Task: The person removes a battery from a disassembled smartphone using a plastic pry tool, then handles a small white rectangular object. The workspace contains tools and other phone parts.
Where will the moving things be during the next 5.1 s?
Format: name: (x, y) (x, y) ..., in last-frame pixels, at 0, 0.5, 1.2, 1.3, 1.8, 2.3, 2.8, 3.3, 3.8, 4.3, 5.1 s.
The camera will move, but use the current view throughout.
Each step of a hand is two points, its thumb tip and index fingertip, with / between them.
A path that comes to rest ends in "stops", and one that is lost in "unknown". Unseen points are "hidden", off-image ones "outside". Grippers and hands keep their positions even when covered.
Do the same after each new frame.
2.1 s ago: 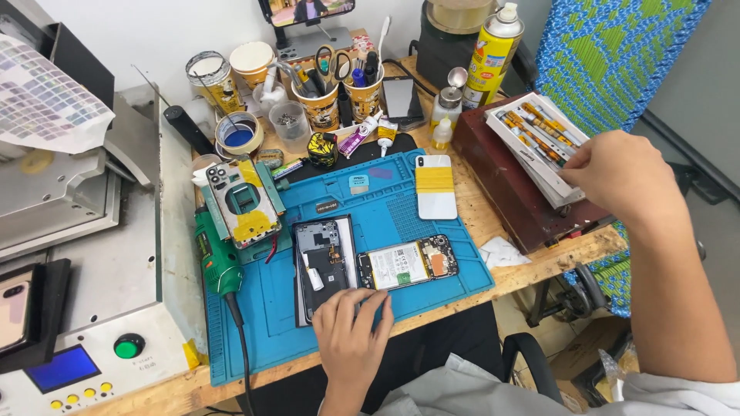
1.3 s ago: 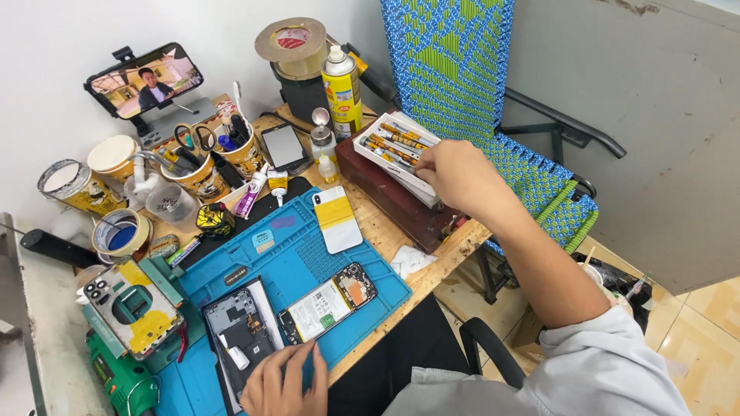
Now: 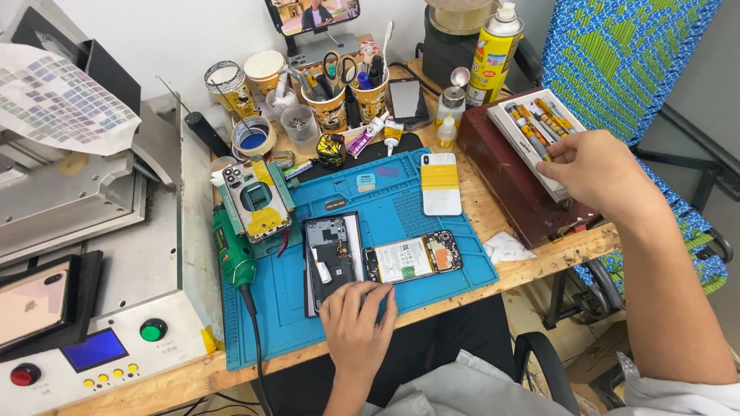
right hand: (538, 165)/(545, 166) (538, 165)/(548, 151) (548, 167)/(556, 147) (547, 166)/(556, 149) (562, 174)/(560, 155) (544, 169)/(555, 156) (558, 173)/(553, 144) (557, 170)/(554, 153) (548, 168)/(546, 150) (535, 159)/(557, 141) (543, 146)/(553, 155)

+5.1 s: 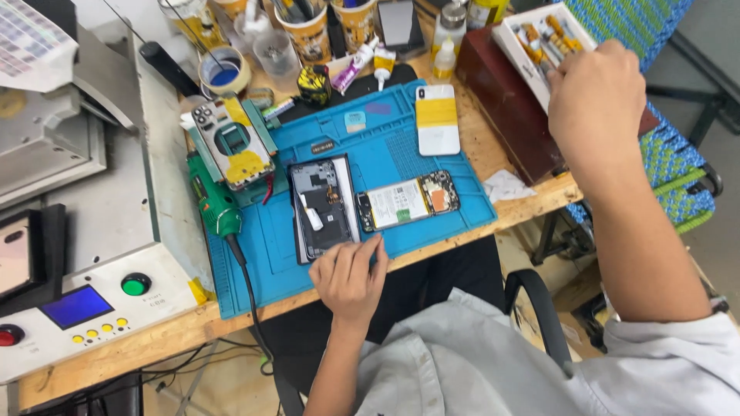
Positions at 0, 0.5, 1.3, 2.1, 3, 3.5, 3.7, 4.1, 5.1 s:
yellow-handled pry tool: hidden (551, 103) (433, 214) (429, 217) (438, 207) (440, 209) (443, 211) (444, 214) (448, 216)
opened smartphone with white battery: (408, 201) (397, 216) (386, 193) (387, 195) (391, 190) (395, 197) (397, 200) stops
left hand: (377, 237)/(377, 241) (400, 244)/(385, 221) (387, 229)/(389, 229) (389, 230)/(391, 230) (394, 230)/(398, 226) (397, 231)/(402, 230) (398, 233)/(404, 234) stops
right hand: (555, 69)/(566, 81) (542, 136)/(546, 134) (413, 215)/(410, 212) (410, 220)/(408, 215) (420, 209)/(416, 210) (422, 214)/(418, 213) (427, 214)/(422, 215) (427, 216)/(423, 218) (430, 219)/(426, 223)

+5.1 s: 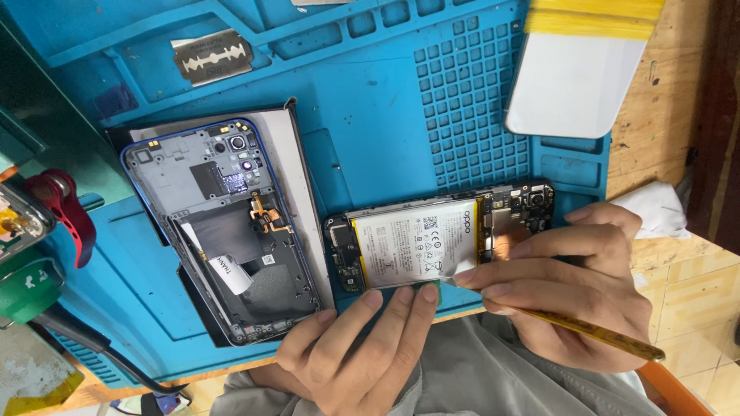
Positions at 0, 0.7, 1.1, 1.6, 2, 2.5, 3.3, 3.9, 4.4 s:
yellow-handled pry tool: (557, 319) (537, 357) (513, 370) (483, 367) (488, 342) (459, 365) (449, 342) (504, 366) (609, 341)
opened smartphone with white battery: (438, 238) (437, 240) (438, 236) (430, 246) (432, 301) (437, 292) (446, 300) (444, 323) (440, 289)
left hand: (422, 304)/(433, 291) (419, 301)/(433, 291) (418, 308)/(432, 288) (421, 310)/(425, 303) (418, 341)/(423, 348) (396, 288)/(424, 276) (398, 313)/(411, 305) (418, 327)/(397, 308) (408, 326)/(403, 341)
right hand: (505, 296)/(488, 291) (493, 301)/(479, 309) (476, 310)/(463, 314) (460, 318)/(442, 313) (457, 347)/(462, 339) (442, 368)/(459, 361) (451, 339)/(454, 337) (475, 371)/(478, 366) (525, 324)/(530, 322)

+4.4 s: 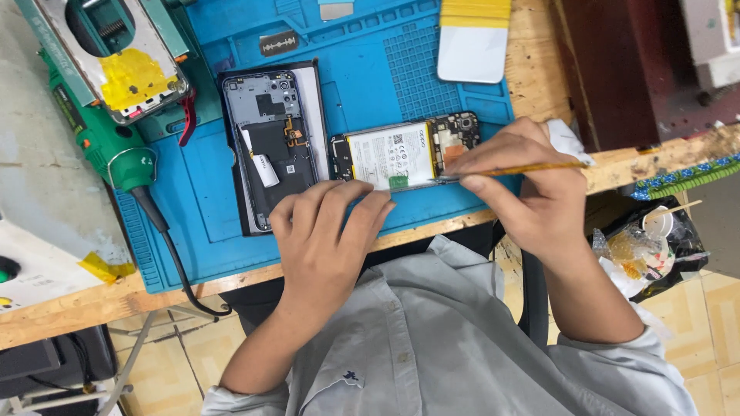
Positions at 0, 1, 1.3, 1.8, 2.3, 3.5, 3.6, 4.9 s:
yellow-handled pry tool: (511, 171) (466, 174) (465, 178) (458, 200) (415, 205) (405, 184) (412, 185) (434, 239)
opened smartphone with white battery: (405, 155) (410, 148) (411, 148) (410, 149) (407, 145) (410, 155) (411, 161) (422, 152)
left hand: (388, 195)/(382, 194) (390, 182)/(396, 186) (389, 180)/(395, 187) (389, 180)/(395, 187) (386, 179)/(384, 195) (387, 180)/(387, 147) (388, 183)/(384, 148) (389, 176)/(389, 138)
right hand: (461, 174)/(462, 167) (432, 176)/(424, 175) (428, 182)/(423, 176) (416, 184)/(415, 184) (406, 171)/(408, 190) (402, 196)/(411, 202) (407, 196)/(416, 201) (427, 222)/(416, 219)

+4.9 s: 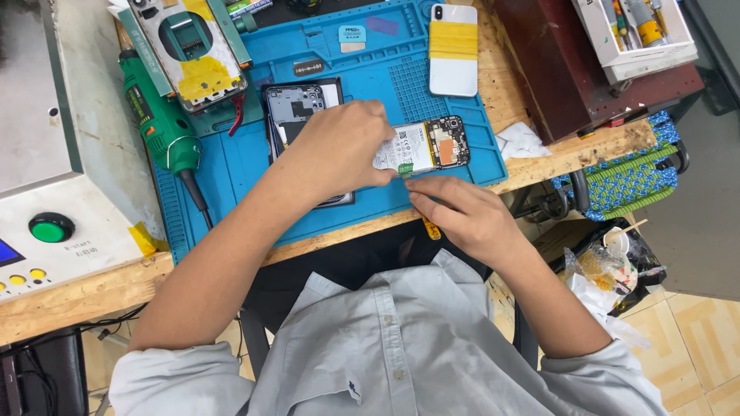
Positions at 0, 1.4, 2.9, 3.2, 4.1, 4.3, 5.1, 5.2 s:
yellow-handled pry tool: (425, 220) (472, 146) (435, 181) (426, 174) (408, 170) (397, 163) (406, 167) (411, 167)
opened smartphone with white battery: (410, 148) (416, 123) (417, 140) (412, 127) stops
left hand: (384, 169)/(383, 138) (390, 148)/(399, 143) (405, 173)/(400, 176) (385, 156)/(388, 151) (377, 154)/(388, 128) (364, 148)/(376, 158) (380, 145)/(386, 152) (381, 145)/(387, 151)
right hand: (419, 206)/(409, 202) (451, 149)/(441, 147) (423, 167)/(412, 169) (419, 157)/(408, 164) (397, 156)/(395, 157) (396, 147)/(387, 158) (393, 163)/(389, 160) (394, 164)/(389, 159)

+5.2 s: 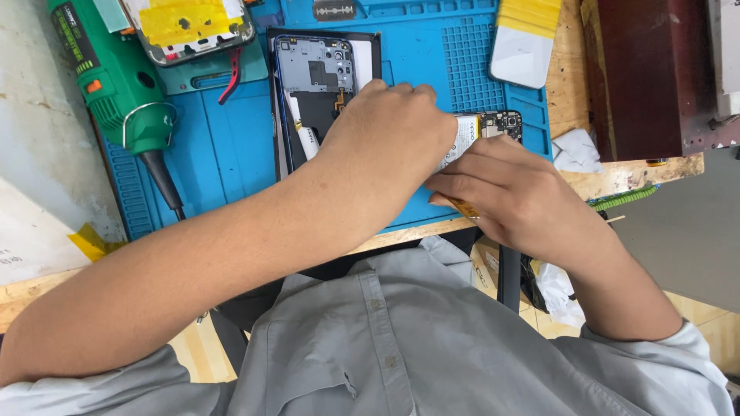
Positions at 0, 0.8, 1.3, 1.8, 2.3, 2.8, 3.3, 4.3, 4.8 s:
yellow-handled pry tool: (458, 205) (478, 224) (480, 229) (481, 230) (481, 234) (466, 245) (468, 249) (499, 208) (467, 259)
opened smartphone with white battery: (456, 141) (455, 141) (456, 137) (460, 135) (463, 132) (464, 137) (474, 142) (493, 139) (487, 147)
left hand: (407, 148)/(415, 159) (411, 153)/(419, 150) (413, 150)/(415, 152) (407, 140)/(408, 162) (409, 138)/(409, 160) (406, 145)/(406, 163) (413, 171)/(400, 155) (425, 167)/(426, 150) (424, 161)/(423, 153)
right hand: (434, 194)/(429, 188) (446, 207)/(438, 186) (450, 207)/(440, 185) (461, 203)/(446, 183) (462, 210)/(450, 185) (455, 217)/(442, 192) (460, 229)/(445, 191) (482, 192)/(462, 191) (453, 215)/(454, 202)

